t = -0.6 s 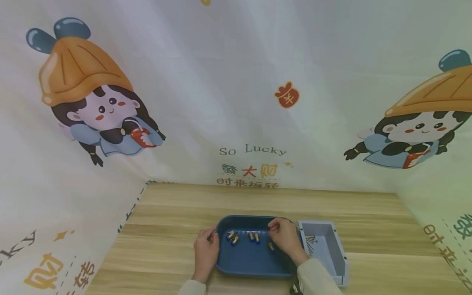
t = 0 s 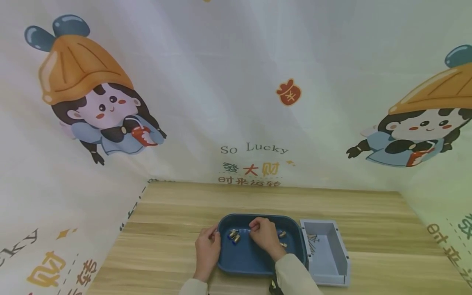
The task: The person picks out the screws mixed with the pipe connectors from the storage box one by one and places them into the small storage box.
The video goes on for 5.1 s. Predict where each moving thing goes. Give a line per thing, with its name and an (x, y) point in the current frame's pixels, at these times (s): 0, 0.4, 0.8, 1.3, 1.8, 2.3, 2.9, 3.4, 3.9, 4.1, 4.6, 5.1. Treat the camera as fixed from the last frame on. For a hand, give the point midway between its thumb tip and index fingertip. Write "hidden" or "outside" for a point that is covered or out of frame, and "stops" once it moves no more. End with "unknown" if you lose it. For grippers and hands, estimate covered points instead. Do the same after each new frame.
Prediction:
thin silver screw: hidden hidden hidden hidden (238, 235) (237, 235) (240, 234) (244, 236) (257, 234) (264, 232) (280, 231) (298, 231)
right hand: (245, 224) (238, 227) (236, 227) (234, 227) (235, 232) (235, 233) (240, 232) (243, 230) (255, 228) (260, 227) (275, 226) (294, 225)

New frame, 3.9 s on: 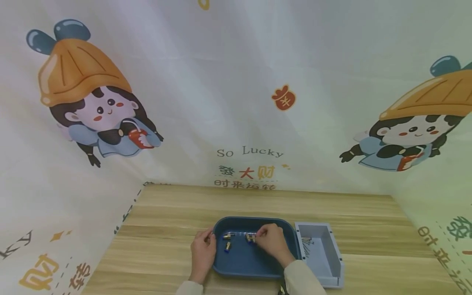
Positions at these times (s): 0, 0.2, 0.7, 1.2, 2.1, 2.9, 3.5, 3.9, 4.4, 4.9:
thin silver screw: (252, 237) (260, 235) (275, 234) (293, 233) (306, 238) (307, 245) hidden hidden hidden hidden
right hand: (251, 231) (256, 230) (271, 229) (289, 228) (301, 237) (300, 243) (300, 242) (299, 234) (296, 225) (280, 217)

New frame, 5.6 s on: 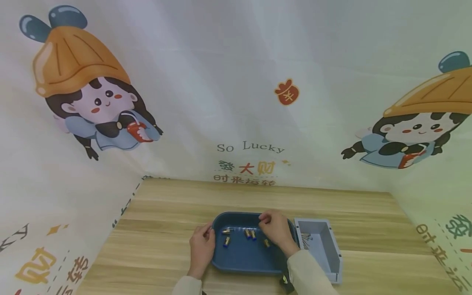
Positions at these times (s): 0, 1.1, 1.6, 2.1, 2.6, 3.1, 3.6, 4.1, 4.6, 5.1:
thin silver screw: (226, 234) (226, 234) (226, 234) (230, 232) (235, 233) (236, 234) (245, 230) (260, 226) (288, 224) (303, 230)
right hand: (253, 216) (231, 223) (229, 224) (230, 228) (235, 229) (236, 230) (242, 225) (257, 221) (283, 221) (299, 228)

